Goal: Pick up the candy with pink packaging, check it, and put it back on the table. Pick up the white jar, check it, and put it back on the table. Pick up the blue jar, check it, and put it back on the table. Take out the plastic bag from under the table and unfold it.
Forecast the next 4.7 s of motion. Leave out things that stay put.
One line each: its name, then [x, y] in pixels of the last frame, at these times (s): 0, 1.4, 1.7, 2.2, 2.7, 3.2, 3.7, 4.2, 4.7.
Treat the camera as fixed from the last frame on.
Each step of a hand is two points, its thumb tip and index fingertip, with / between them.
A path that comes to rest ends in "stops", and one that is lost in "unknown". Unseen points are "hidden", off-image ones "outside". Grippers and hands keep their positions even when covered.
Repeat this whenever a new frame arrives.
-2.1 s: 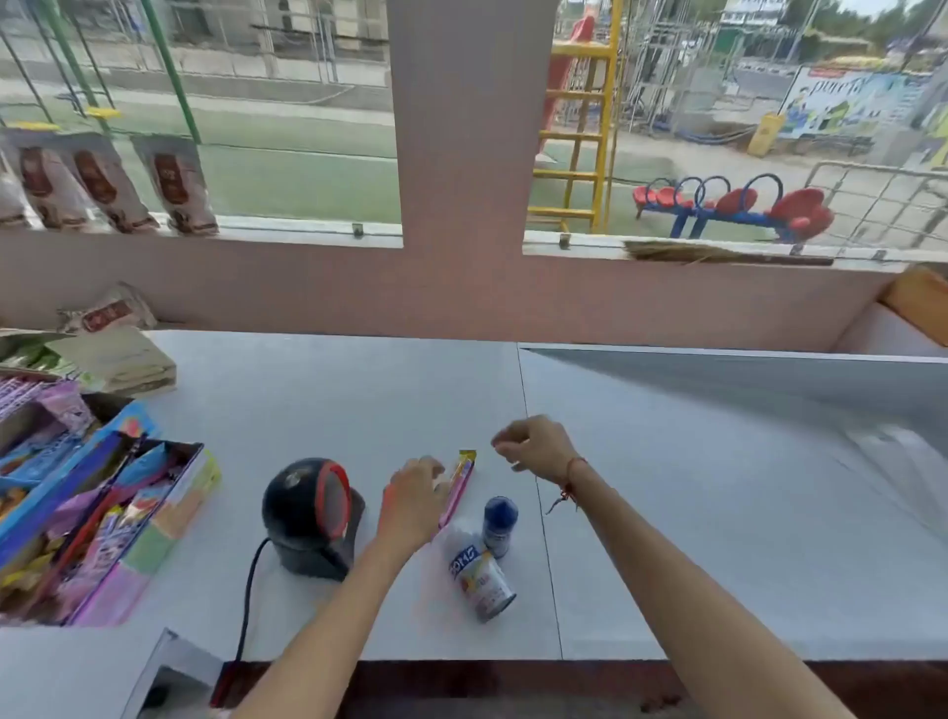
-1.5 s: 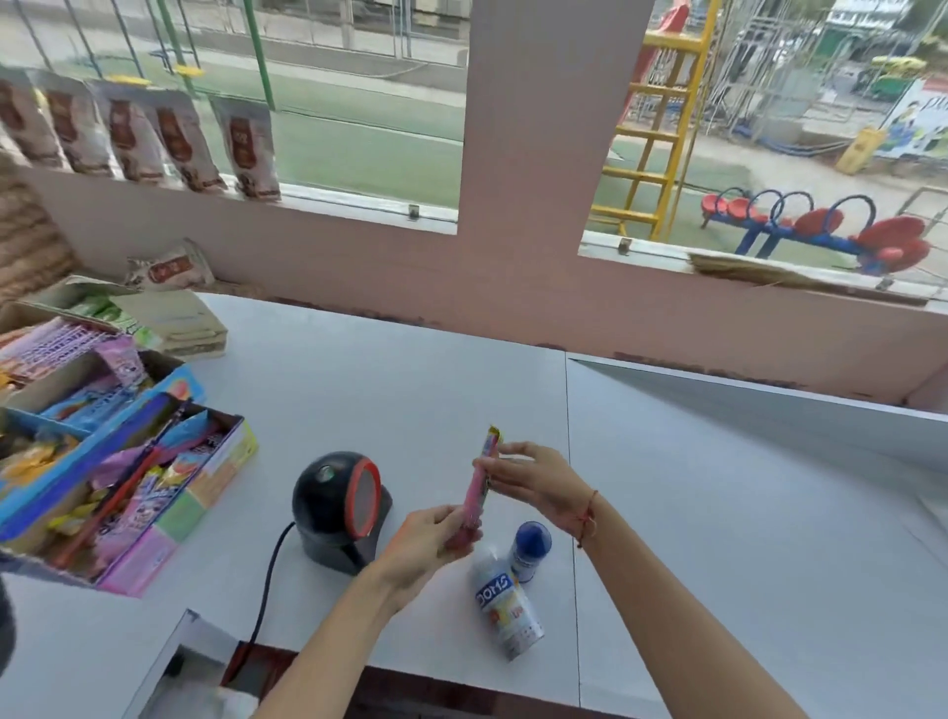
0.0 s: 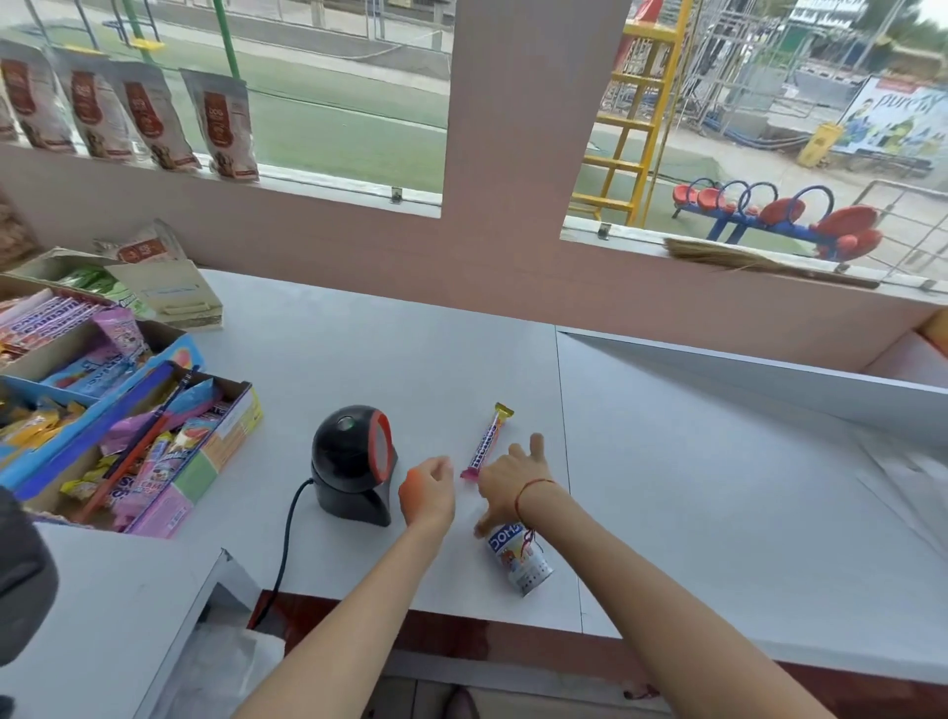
white jar with printed label: [517, 553] [534, 406] [542, 416] stops
small blue-capped jar: [532, 499] [532, 499] [530, 498] [550, 492] [448, 440] [437, 435] [522, 457] stops
white plastic bag with red logo: [222, 674] [222, 674] [222, 674] [222, 674] [222, 674] [222, 674] [222, 674] [234, 697] outside
left hand: [444, 464]/[456, 470] [470, 494]/[475, 468] [538, 531]/[522, 485] [512, 524]/[495, 483] [462, 514]/[439, 472] [447, 497]/[432, 468] [472, 508]/[470, 490] outside outside
right hand: [475, 534]/[496, 497] [533, 396]/[540, 366] [541, 426]/[547, 380] [572, 517]/[556, 487] [443, 457]/[444, 414] [432, 449]/[437, 408] [521, 473]/[529, 435] outside/[230, 708] outside

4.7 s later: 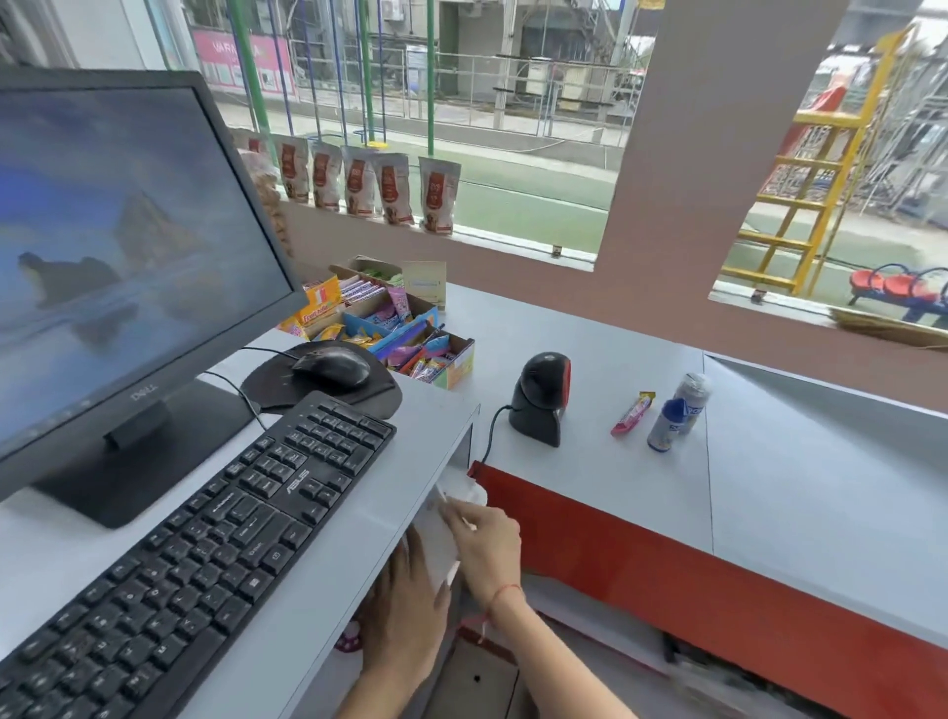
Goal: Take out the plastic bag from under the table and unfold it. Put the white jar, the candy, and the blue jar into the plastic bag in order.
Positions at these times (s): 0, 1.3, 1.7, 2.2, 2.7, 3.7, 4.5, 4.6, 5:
pink-wrapped candy bar: [633, 414] [633, 414] [633, 414] [633, 414] [633, 414] [633, 414] [640, 368] [664, 352] [641, 355]
white jar with printed label: [690, 400] [690, 400] [690, 400] [690, 400] [695, 349] [666, 352] [675, 334] stops
white plastic bag with red logo: [441, 534] [731, 277] [734, 240] [690, 272] [653, 335] stops
left hand: [448, 588]/[410, 569] [711, 211]/[685, 240] [738, 188]/[730, 196] [695, 259]/[682, 272] [648, 287]/[658, 309] [652, 304]/[660, 315] [632, 304]/[649, 323] stops
right hand: [444, 503]/[441, 502] [795, 240]/[834, 262] [761, 215]/[777, 210] [729, 296]/[734, 277] [697, 344]/[690, 334] [678, 345]/[674, 328] [673, 360]/[670, 356] [696, 349]/[695, 347] [645, 351]/[670, 356]

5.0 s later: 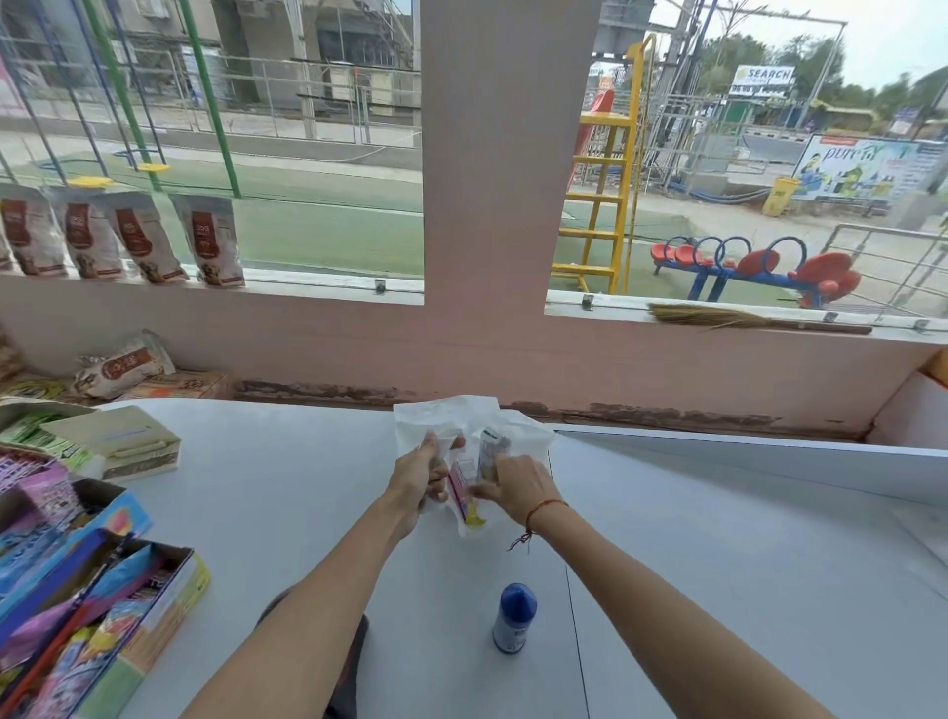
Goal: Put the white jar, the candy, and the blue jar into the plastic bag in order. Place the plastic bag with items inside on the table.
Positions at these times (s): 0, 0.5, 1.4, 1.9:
small blue-capped jar: [514, 617] [485, 477] hidden hidden
white plastic bag with red logo: [471, 449] [456, 458] [482, 393] [529, 239]
left hand: [430, 430]/[463, 444] [430, 437]/[462, 452] [487, 249]/[481, 250] outside
right hand: [464, 493]/[499, 489] [483, 497]/[490, 472] [570, 297]/[551, 306] outside

